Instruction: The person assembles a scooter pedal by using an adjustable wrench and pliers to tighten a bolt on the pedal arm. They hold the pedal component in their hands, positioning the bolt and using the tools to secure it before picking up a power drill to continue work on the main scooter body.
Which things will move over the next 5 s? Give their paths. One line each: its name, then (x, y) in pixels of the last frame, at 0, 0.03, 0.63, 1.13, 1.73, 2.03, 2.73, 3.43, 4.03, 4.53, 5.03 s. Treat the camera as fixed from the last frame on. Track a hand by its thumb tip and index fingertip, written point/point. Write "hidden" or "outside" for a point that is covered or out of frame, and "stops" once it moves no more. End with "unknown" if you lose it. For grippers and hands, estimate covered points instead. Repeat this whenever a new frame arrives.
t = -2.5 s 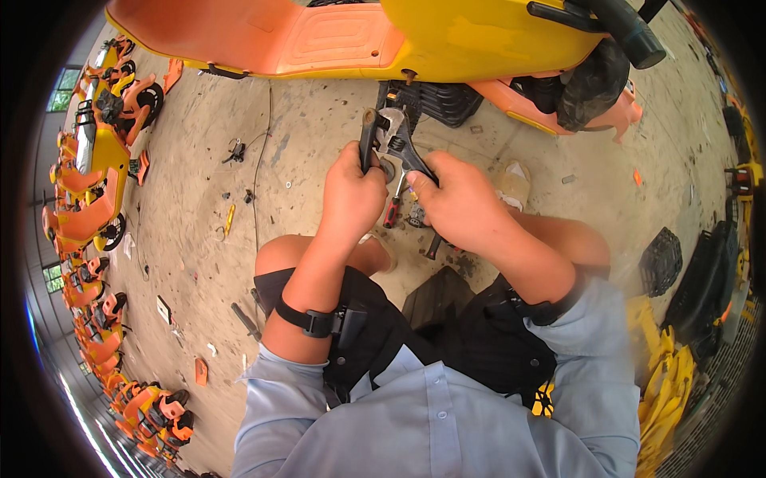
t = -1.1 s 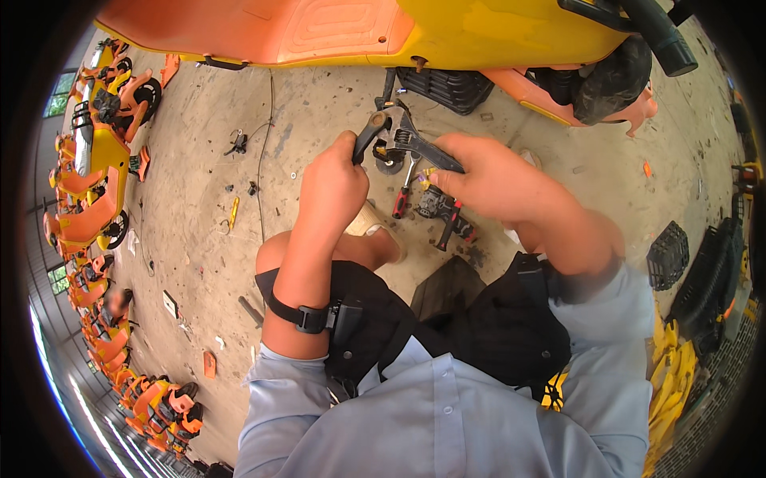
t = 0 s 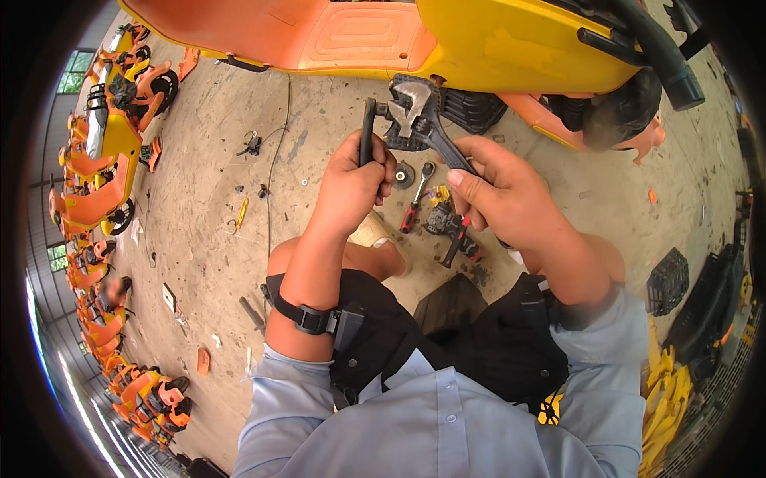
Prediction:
black adjustable wrench: (445, 146) (446, 147) (496, 125) (498, 118) (473, 121) (438, 158) (419, 164) (411, 160) stops
black pedal with crank arm: (387, 122) (387, 121) (418, 125) (426, 119) (396, 121) (384, 126) (392, 129) (393, 124) (394, 124) (396, 125) (389, 123)
left hand: (382, 168)/(379, 156) (383, 168)/(380, 155) (402, 183)/(397, 169) (407, 188)/(412, 164) (395, 170)/(396, 157) (394, 169)/(393, 158) (397, 168)/(393, 158) (396, 170)/(394, 140) (397, 169)/(392, 137) (394, 168)/(395, 139) (386, 166)/(385, 142)
right hand: (452, 176)/(446, 162) (452, 177)/(445, 165) (452, 142)/(472, 127) (453, 140)/(479, 110) (470, 142)/(466, 134) (444, 177)/(451, 173) (421, 188)/(426, 183) (406, 181)/(410, 172) (409, 176)/(410, 166) (409, 181)/(415, 172) (413, 172)/(416, 166)

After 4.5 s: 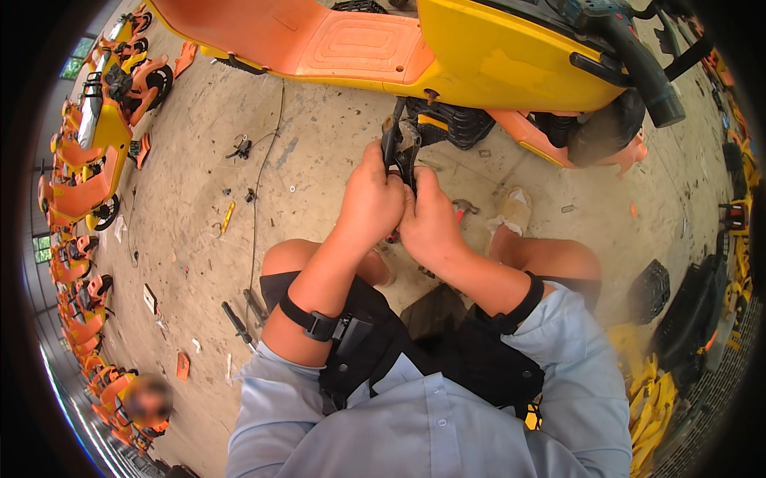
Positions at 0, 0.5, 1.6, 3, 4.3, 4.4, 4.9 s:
black adjustable wrench: (407, 168) (409, 165) (414, 160) (443, 153) (508, 162) (507, 158) (458, 175)
black pedal with crank arm: (393, 135) (386, 133) (382, 129) (385, 144) (387, 149) (393, 151) (393, 158)
left hand: (389, 176)/(391, 148) (381, 174)/(381, 150) (380, 166)/(377, 142) (369, 177)/(371, 163) (363, 183)/(365, 174) (370, 187)/(374, 178) (386, 193)/(389, 179)
right hand: (403, 189)/(409, 181) (408, 181)/(411, 175) (418, 180)/(420, 175) (451, 169)/(469, 164) (506, 182)/(519, 162) (501, 175)/(514, 160) (462, 193)/(483, 190)

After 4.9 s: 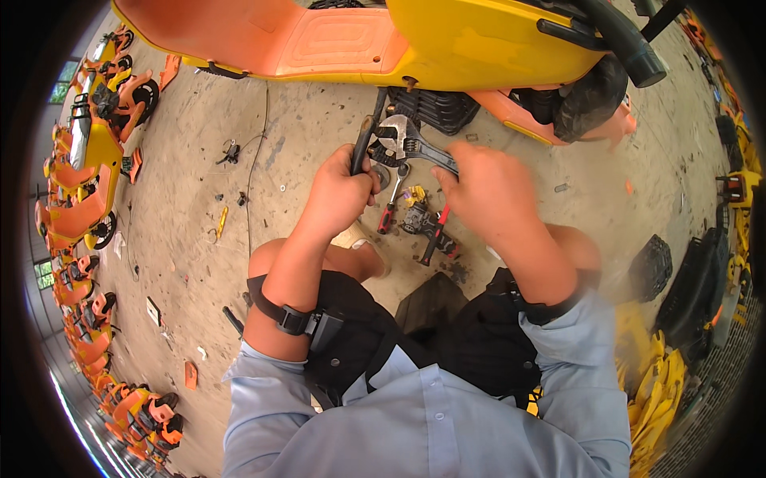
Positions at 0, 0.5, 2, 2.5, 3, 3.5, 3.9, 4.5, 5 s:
black adjustable wrench: (434, 155) (413, 158) (437, 153) (429, 140) (406, 142) (386, 150) (410, 145) (435, 140) (441, 166)
black pedal with crank arm: (370, 145) (375, 139) (374, 153) (366, 135) (360, 131) (358, 128) (367, 140) (377, 158) (392, 193)
left hand: (365, 181)/(367, 166) (378, 173)/(372, 170) (356, 180)/(356, 172) (354, 175)/(355, 163) (364, 168)/(362, 159) (360, 164)/(356, 160) (354, 169)/(353, 161) (363, 187)/(360, 181) (371, 220)/(372, 213)
right hand: (441, 174)/(462, 169) (420, 184)/(439, 178) (445, 169)/(454, 155) (438, 154)/(446, 142) (425, 169)/(434, 161) (407, 185)/(413, 159) (435, 166)/(438, 157) (456, 143)/(459, 140) (458, 169)/(467, 160)

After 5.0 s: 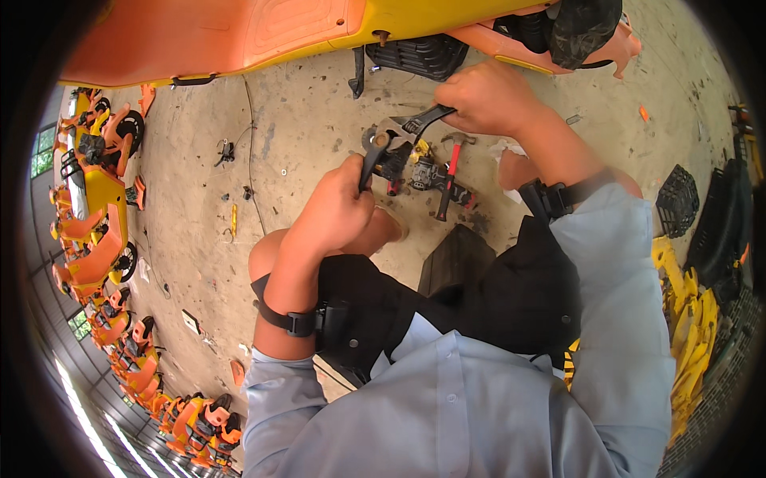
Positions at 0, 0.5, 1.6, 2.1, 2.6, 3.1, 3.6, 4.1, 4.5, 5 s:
black adjustable wrench: (429, 116) (422, 95) (440, 55) (440, 56) (440, 51) (433, 58) (443, 34) (434, 40) (431, 39) (398, 39)
black pedal with crank arm: (379, 157) (363, 138) (371, 102) (375, 98) (372, 102) (362, 97) (347, 92) (349, 90) (345, 81) (352, 74)
left hand: (363, 190)/(362, 182) (340, 167)/(343, 159) (366, 173)/(362, 148) (371, 171)/(364, 150) (373, 150)/(383, 130) (373, 149)/(379, 119) (351, 118)/(343, 124) (351, 118)/(341, 125) (333, 105)/(345, 120) (313, 109)/(319, 103)
right hand: (449, 115)/(457, 103) (445, 101)/(451, 86) (401, 115)/(401, 74) (408, 83)/(407, 87) (387, 103)/(399, 72) (386, 116)/(390, 71) (403, 53)/(412, 47) (408, 61)/(412, 58) (401, 62)/(413, 60) (374, 69)/(383, 51)

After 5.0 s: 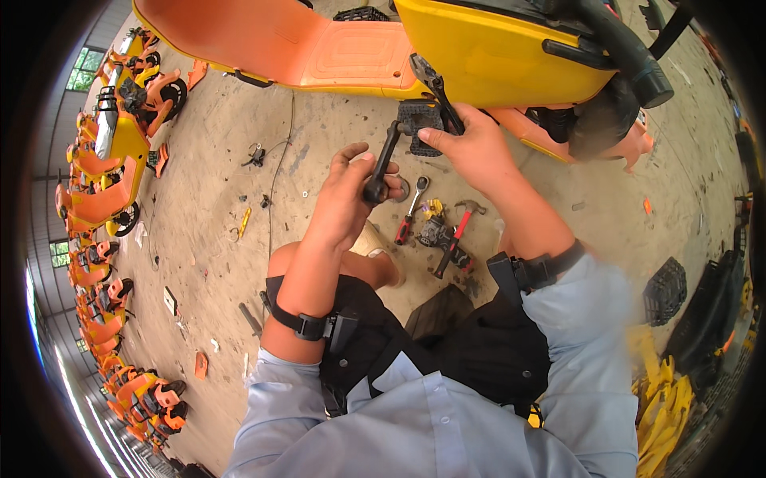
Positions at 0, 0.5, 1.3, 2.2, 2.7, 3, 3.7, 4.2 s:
black adjustable wrench: (449, 112) (435, 116) (457, 108) (422, 158) (437, 172) (451, 137) (454, 178) (448, 148)
black pedal with crank arm: (405, 131) (392, 134) (422, 128) (427, 180) (447, 197) (444, 130) (459, 176) (441, 141)
left hand: (367, 152)/(369, 147) (326, 142)/(341, 126) (301, 146)/(317, 139) (389, 189)/(387, 207) (378, 192)/(365, 202) (371, 185)/(362, 196) (348, 167)/(348, 175) (350, 167)/(349, 174)
right hand: (423, 134)/(433, 119) (416, 143)/(427, 132) (451, 124)/(465, 105) (429, 179)/(444, 170) (456, 180)/(459, 166) (469, 145)/(471, 136) (469, 178)/(476, 164) (469, 159)/(473, 152)

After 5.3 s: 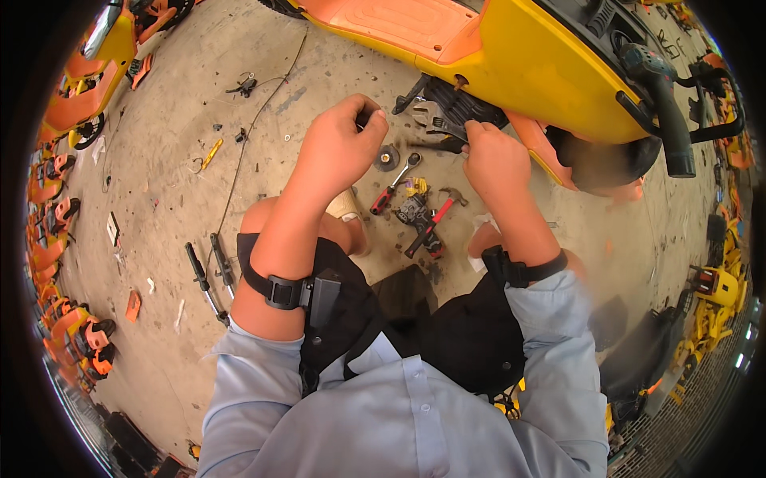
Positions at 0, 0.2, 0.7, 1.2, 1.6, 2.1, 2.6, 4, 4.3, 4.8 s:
black adjustable wrench: (456, 130) (446, 138) (444, 157) (430, 152) (456, 127) (464, 131) (479, 114) (502, 128) (487, 128) (490, 126)
black pedal with crank arm: (450, 143) (436, 157) (449, 175) (439, 147) (451, 126) (454, 157) (451, 139) (448, 116) (409, 113) (403, 152)
left hand: (382, 119)/(375, 125) (379, 117)/(373, 123) (375, 117)/(369, 124) (372, 117)/(366, 123) (374, 110)/(370, 114) (369, 109)/(365, 113) (400, 132)/(393, 122) (431, 141)/(425, 110) (428, 123)/(413, 105) (388, 83)/(399, 88)
right hand: (472, 151)/(472, 147) (468, 149)/(468, 146) (465, 155)/(465, 153) (465, 151)/(462, 147) (474, 143)/(473, 140) (465, 148)/(475, 140) (463, 131)/(464, 135) (489, 120)/(484, 118) (474, 130)/(468, 127) (475, 131)/(471, 128)

